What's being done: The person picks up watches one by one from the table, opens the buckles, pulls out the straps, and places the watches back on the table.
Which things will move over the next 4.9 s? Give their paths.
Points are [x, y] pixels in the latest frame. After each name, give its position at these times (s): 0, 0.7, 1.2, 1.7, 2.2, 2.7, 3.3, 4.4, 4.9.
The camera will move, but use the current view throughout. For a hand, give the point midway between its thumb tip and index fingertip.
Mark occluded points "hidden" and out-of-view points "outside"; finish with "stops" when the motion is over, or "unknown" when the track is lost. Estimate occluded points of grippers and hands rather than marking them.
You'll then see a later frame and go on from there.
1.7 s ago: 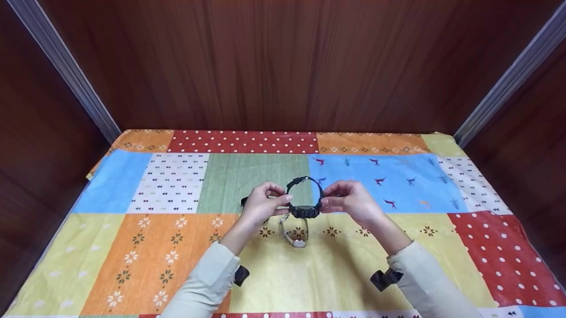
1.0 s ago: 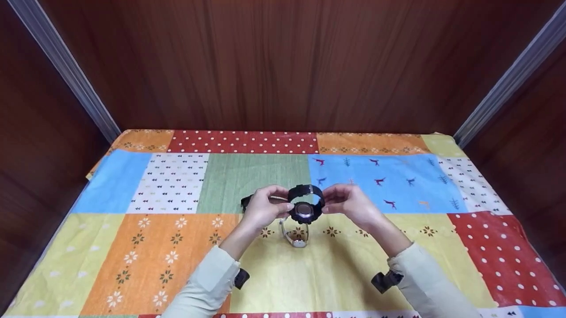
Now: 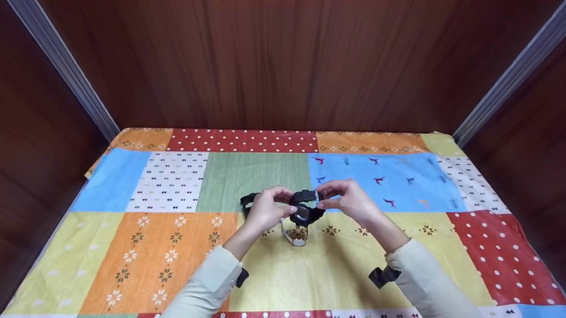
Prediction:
left hand: [300, 200] [310, 191] [315, 196] [315, 199] [312, 198] [308, 198] [303, 199] [303, 203] [301, 203]

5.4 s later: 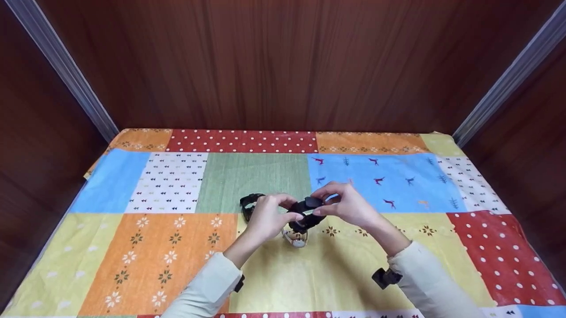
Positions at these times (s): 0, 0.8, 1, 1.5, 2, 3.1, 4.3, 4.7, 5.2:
right hand: [316, 202] [316, 200] [317, 199] [323, 199] [326, 200] stops

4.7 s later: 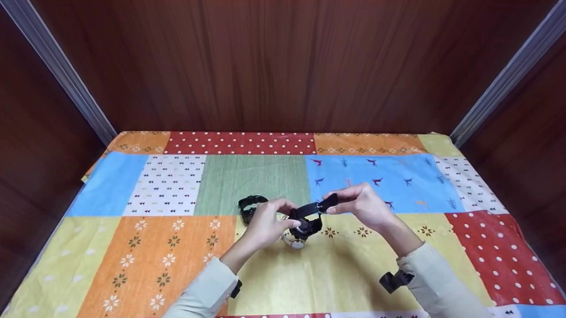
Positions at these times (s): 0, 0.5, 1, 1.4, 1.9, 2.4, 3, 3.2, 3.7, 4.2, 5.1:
left hand: [303, 213] [306, 211] [317, 205] [320, 203] [320, 205] [320, 206] [316, 204] [316, 203] [310, 210] stops

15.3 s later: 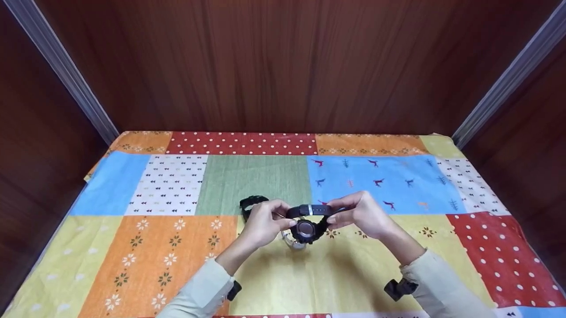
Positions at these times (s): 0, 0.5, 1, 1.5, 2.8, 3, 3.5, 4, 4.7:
black digital wristwatch: [305, 230] [305, 229] [305, 229] [306, 220] [309, 230] [311, 232] [314, 234] [322, 230] [334, 232]
left hand: [298, 215] [298, 214] [297, 212] [289, 209] [297, 208] [299, 209] [302, 209] [309, 206] [324, 211]
right hand: [329, 212] [329, 212] [330, 211] [339, 201] [334, 207] [334, 209] [337, 206] [342, 203] [353, 205]

